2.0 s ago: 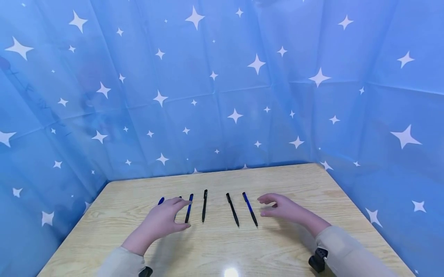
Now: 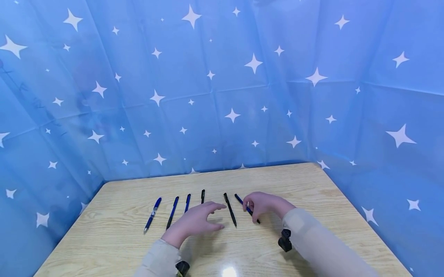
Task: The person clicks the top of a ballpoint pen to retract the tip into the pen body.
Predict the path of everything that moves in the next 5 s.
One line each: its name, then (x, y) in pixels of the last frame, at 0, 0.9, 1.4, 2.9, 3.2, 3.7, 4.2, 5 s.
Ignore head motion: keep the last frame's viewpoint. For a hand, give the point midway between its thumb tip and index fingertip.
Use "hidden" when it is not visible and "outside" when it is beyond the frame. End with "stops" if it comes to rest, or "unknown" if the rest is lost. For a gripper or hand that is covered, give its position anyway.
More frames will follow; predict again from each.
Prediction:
blue pen with black grip: (248, 209) (247, 205) (244, 200) (234, 189) stops
left hand: (231, 217) (234, 201) (235, 185) (238, 171) stops
right hand: (254, 217) (257, 213) (253, 210) (243, 203) stops

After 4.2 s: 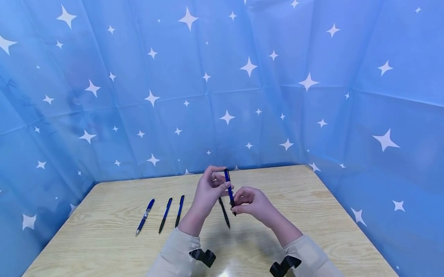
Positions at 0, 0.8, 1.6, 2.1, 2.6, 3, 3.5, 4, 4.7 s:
blue pen with black grip: (230, 192) (232, 191) (241, 188) (245, 193) (248, 201) (251, 204) (251, 206) (251, 207) (250, 214)
left hand: (233, 176) (230, 174) (220, 181) (211, 196) (206, 208) (205, 211) (204, 213) (206, 214) (210, 213)
right hand: (238, 205) (237, 205) (243, 198) (248, 198) (253, 204) (254, 208) (252, 211) (251, 214) (238, 207)

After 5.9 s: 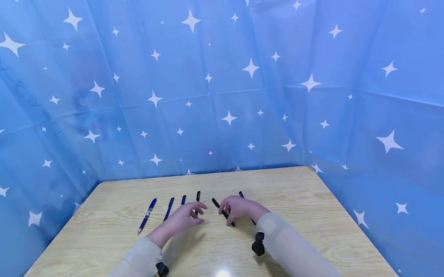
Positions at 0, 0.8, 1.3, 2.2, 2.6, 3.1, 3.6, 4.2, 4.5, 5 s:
black ballpoint pen: (223, 212) (227, 210) (226, 205) (222, 191) stops
left hand: (211, 216) (211, 205) (214, 190) (223, 173) (224, 170) (223, 172) stops
right hand: (228, 220) (234, 217) (233, 212) (228, 200) (226, 197) (225, 199) (226, 201) stops

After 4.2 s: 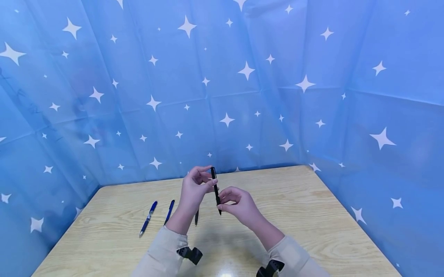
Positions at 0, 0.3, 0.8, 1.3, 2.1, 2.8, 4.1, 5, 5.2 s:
black ballpoint pen: (216, 191) (217, 192) (219, 191) (235, 187) (258, 195) (261, 203) (259, 205) stops
left hand: (220, 174) (220, 174) (221, 174) (214, 184) (203, 203) (198, 209) (198, 209) (203, 205) (203, 206)
right hand: (224, 202) (224, 202) (226, 203) (243, 197) (265, 200) (267, 210) (264, 210) (258, 211) (260, 216)

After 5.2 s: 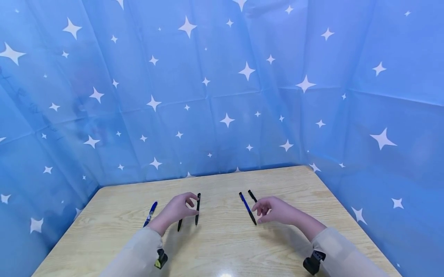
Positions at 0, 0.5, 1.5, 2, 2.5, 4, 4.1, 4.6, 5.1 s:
black ballpoint pen: (198, 209) (198, 209) (198, 209) (202, 210) (212, 205) (233, 193) stops
left hand: (204, 206) (205, 209) (206, 215) (208, 216) (215, 210) (238, 200) (239, 199) stops
right hand: (261, 216) (267, 231) (267, 238) (259, 223) (248, 208) (242, 175) stops

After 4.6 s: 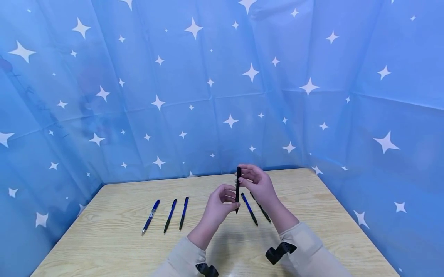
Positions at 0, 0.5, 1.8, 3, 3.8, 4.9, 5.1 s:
black ballpoint pen: (238, 190) (238, 190) (237, 187) (207, 195) (200, 207) (200, 212) (199, 212)
left hand: (244, 197) (244, 198) (241, 195) (213, 198) (207, 210) (206, 216) (205, 216)
right hand: (244, 172) (244, 173) (247, 168) (246, 216) (247, 229) (247, 237) (245, 239)

